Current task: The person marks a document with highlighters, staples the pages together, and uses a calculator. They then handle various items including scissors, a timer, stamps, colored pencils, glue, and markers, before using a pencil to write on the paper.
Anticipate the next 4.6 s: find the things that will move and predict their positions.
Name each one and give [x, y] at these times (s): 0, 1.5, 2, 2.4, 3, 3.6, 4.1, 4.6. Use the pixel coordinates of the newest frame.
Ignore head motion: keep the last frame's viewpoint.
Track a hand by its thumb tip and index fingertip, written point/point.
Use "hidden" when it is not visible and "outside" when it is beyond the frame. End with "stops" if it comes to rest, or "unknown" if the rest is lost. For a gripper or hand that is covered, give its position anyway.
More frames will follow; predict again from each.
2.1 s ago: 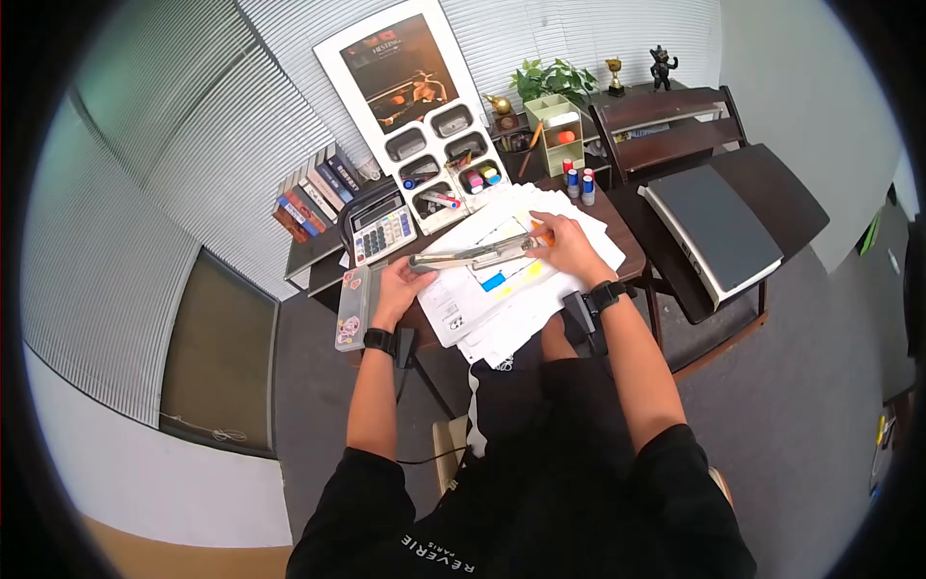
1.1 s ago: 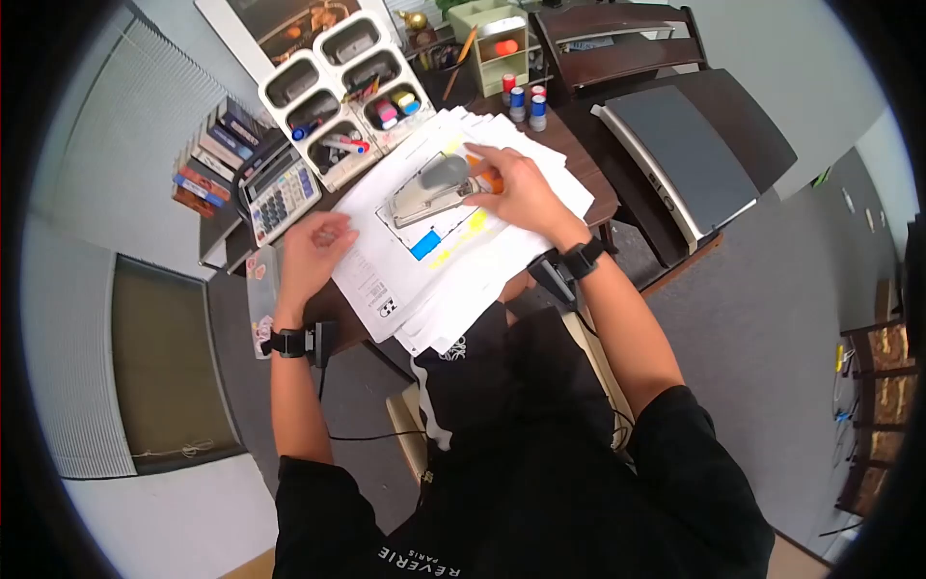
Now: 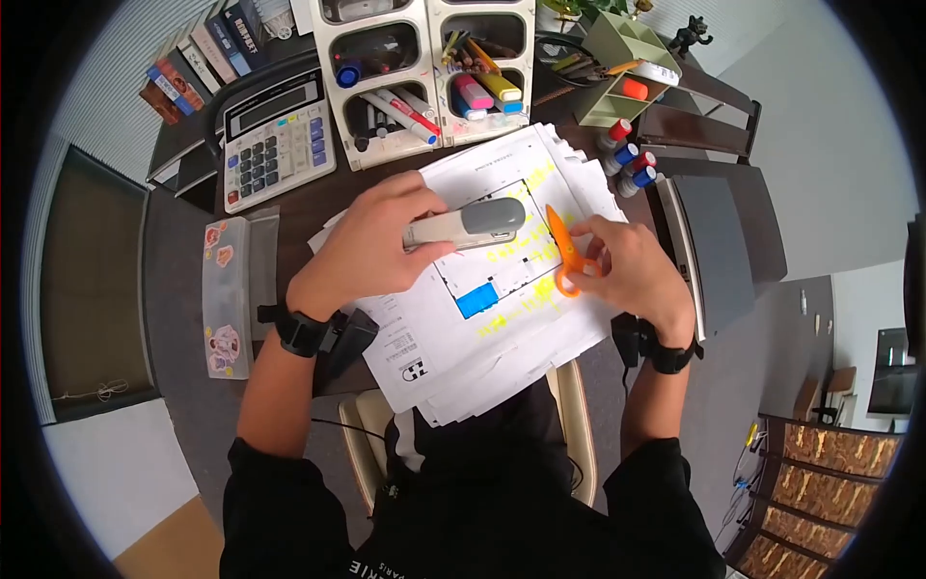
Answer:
grey and cream stapler: [466, 224] [474, 228] [480, 218] [490, 178] [486, 176] stops
orange scissors: [569, 253] [546, 184] stops
translucent pencil case with stickers: [226, 298] [227, 279] [328, 269] [482, 258] [470, 243] [470, 243] [460, 250] [421, 321]
left hand: [442, 249]/[437, 219] [249, 316]/[208, 289] [327, 339]/[303, 281] [437, 307]/[470, 255] [286, 140]/[269, 119] [250, 155]/[219, 153] [205, 165]/[187, 159] [377, 387]/[339, 297]
right hand: [575, 278]/[580, 246] [546, 163]/[553, 157] [518, 231]/[511, 198] [521, 191]/[516, 149] [521, 176]/[525, 148] [546, 271]/[551, 220] [523, 289]/[528, 229] [475, 379]/[479, 330]

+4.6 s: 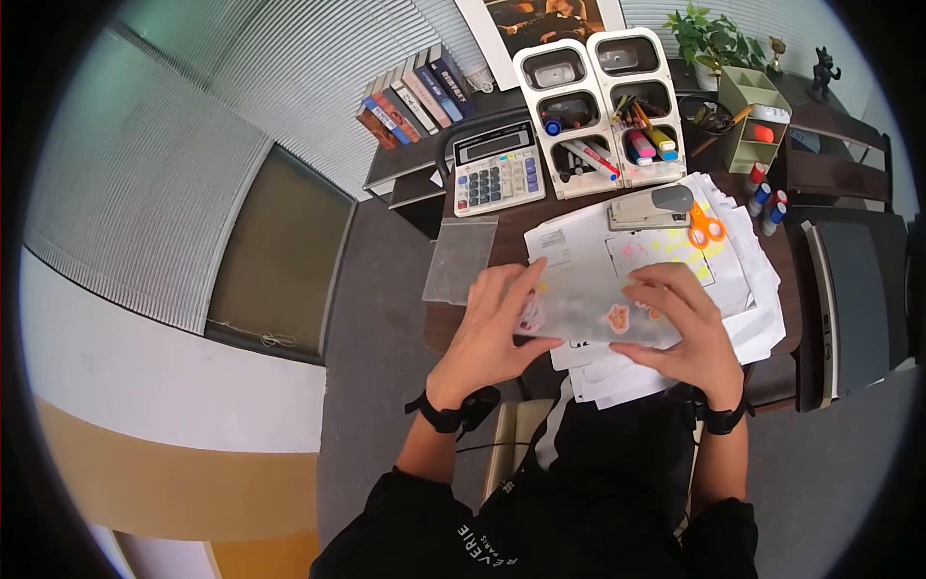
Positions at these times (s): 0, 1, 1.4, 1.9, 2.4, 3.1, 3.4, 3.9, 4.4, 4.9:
translucent pencil case with stickers: [596, 310] [458, 277] stops
white desktop calculator: [496, 172] [496, 172] [494, 175] [457, 180] [666, 282] [669, 287] [667, 285] [664, 285] [658, 287] [654, 280]
left hand: [551, 347]/[543, 265] [442, 190]/[430, 184] [471, 142]/[470, 150] [401, 144]/[403, 144] [633, 235]/[625, 226] [631, 231]/[621, 226] [631, 232]/[618, 225] [629, 227]/[610, 226] [618, 221]/[598, 234] [618, 217]/[597, 230]
right hand: [626, 343]/[632, 292] [668, 302]/[673, 290] [671, 304]/[675, 296] [670, 303]/[674, 296] [747, 314]/[750, 295] [629, 401]/[644, 403] [627, 399]/[642, 400] [639, 377]/[642, 375] [728, 238]/[719, 218] [725, 260]/[727, 250]

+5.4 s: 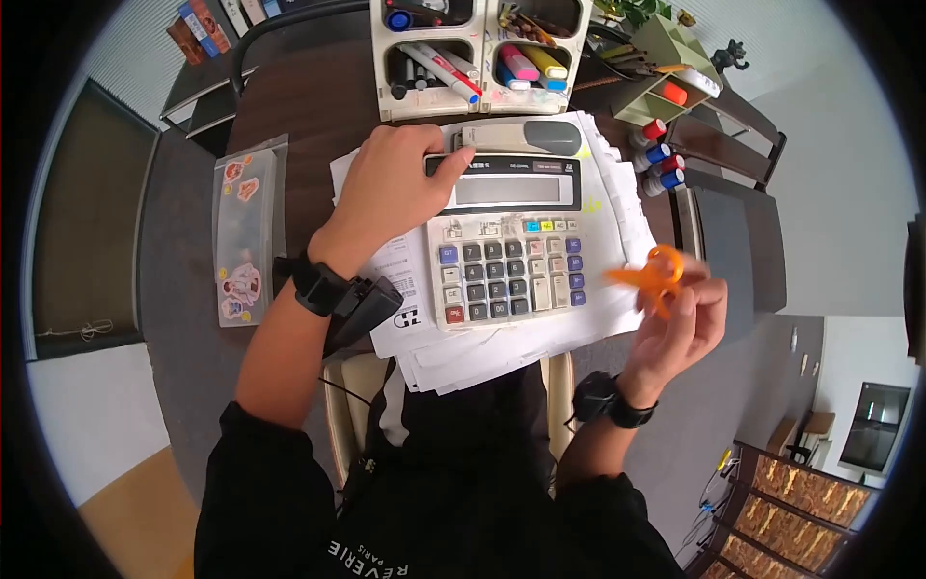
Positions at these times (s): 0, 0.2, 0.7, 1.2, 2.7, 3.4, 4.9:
orange scissors: [651, 278] [611, 307] [590, 326] [572, 318] [605, 222] [593, 220] [593, 220]
white marker with blue end: [441, 74] [441, 74] [441, 74] [441, 74] [436, 91] [546, 296] [542, 348]
left hand: [472, 154]/[435, 164] [468, 154]/[429, 168] [467, 153]/[428, 167] [467, 151]/[430, 166] [414, 95]/[408, 71] [520, 185]/[518, 192] unknown
right hand: [685, 289]/[677, 296] [669, 315]/[652, 319] [592, 336]/[647, 301] [565, 328]/[592, 315] [625, 270]/[636, 245] [535, 346]/[555, 298] [581, 349]/[554, 352]

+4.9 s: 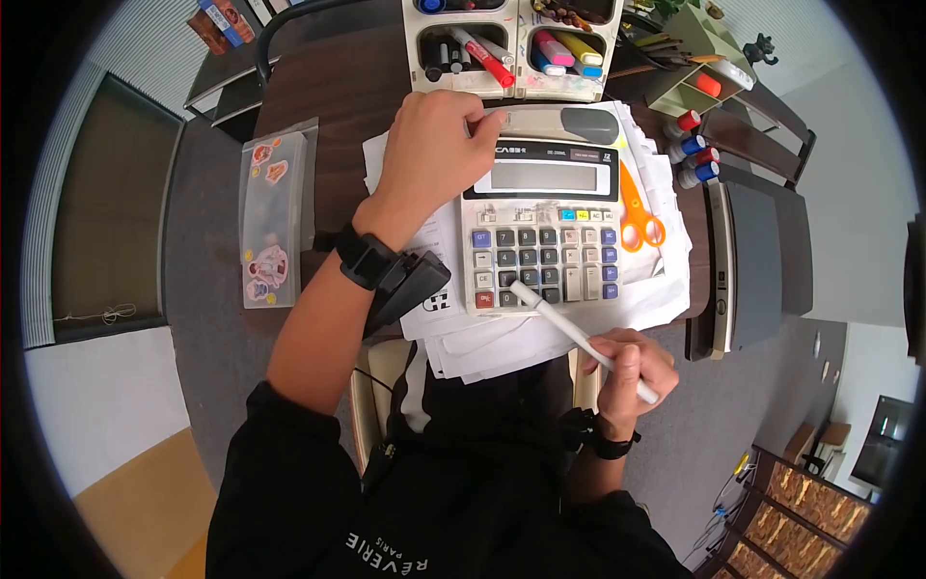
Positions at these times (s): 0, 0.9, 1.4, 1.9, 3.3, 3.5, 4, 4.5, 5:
white marker with blue end: [583, 342] [615, 337] [608, 340] [600, 325] [546, 330] [558, 329] [595, 321] [658, 311] [699, 301]
right hand: [624, 344]/[596, 346] [661, 345]/[626, 342] [644, 340]/[615, 341] [591, 346]/[605, 326] [554, 345]/[545, 298] [561, 348]/[550, 303] [603, 335]/[594, 297] [638, 329]/[655, 300] [683, 287]/[681, 276]

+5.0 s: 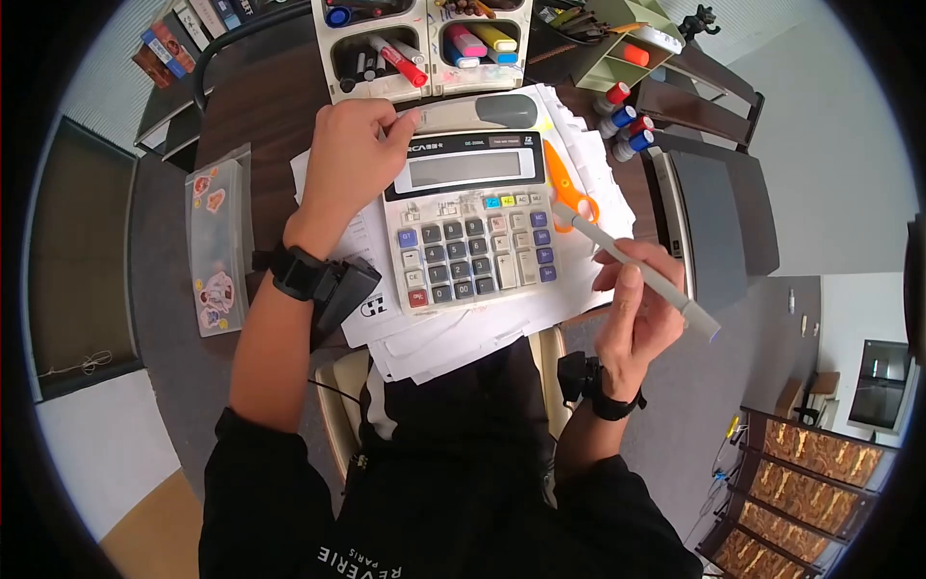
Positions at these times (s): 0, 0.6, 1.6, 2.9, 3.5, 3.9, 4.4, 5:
white marker with blue end: [637, 269] [640, 232] [631, 244] [664, 285] [615, 271] [608, 256] [608, 241] [630, 252]
right hand: [617, 258]/[614, 246] [611, 223]/[608, 226] [598, 245]/[597, 252] [632, 268]/[632, 276] [575, 263]/[582, 265] [576, 249]/[586, 242] [558, 233]/[559, 225] [653, 235]/[646, 229]

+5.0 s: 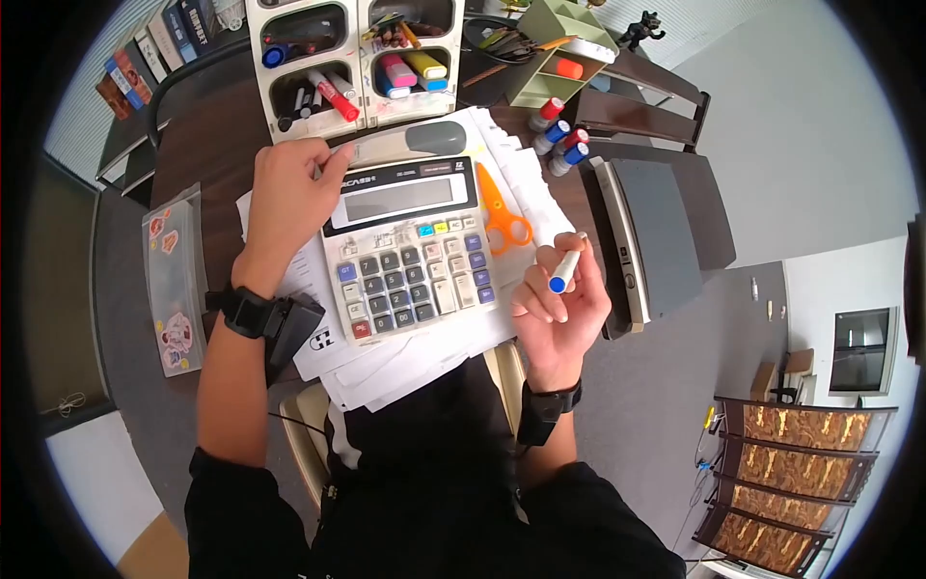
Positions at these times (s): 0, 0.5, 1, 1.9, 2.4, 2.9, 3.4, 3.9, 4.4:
white marker with blue end: [569, 265] [602, 310] [491, 226] stops
blue and grey round stamp: [569, 158] [569, 158] [569, 158] [569, 158] [568, 161] [560, 235] [466, 251] [475, 260] [483, 265]
grey round stamp cap: hidden hidden hidden hidden hidden [528, 226] [429, 240] [439, 251] [447, 259]
left hand: [349, 145]/[316, 174] [347, 146]/[315, 175] [349, 146]/[319, 178] [351, 149]/[321, 175] [350, 146]/[318, 177] [402, 209]/[407, 185] [433, 262]/[453, 218] [442, 280]/[458, 233] [443, 280]/[460, 236]
right hand: [588, 247]/[577, 243] [614, 336]/[608, 310] [542, 245]/[523, 186] [615, 204]/[636, 163] [572, 165]/[587, 145] [568, 251]/[592, 230] [470, 270]/[490, 222] [478, 280]/[500, 246] [489, 287]/[511, 251]

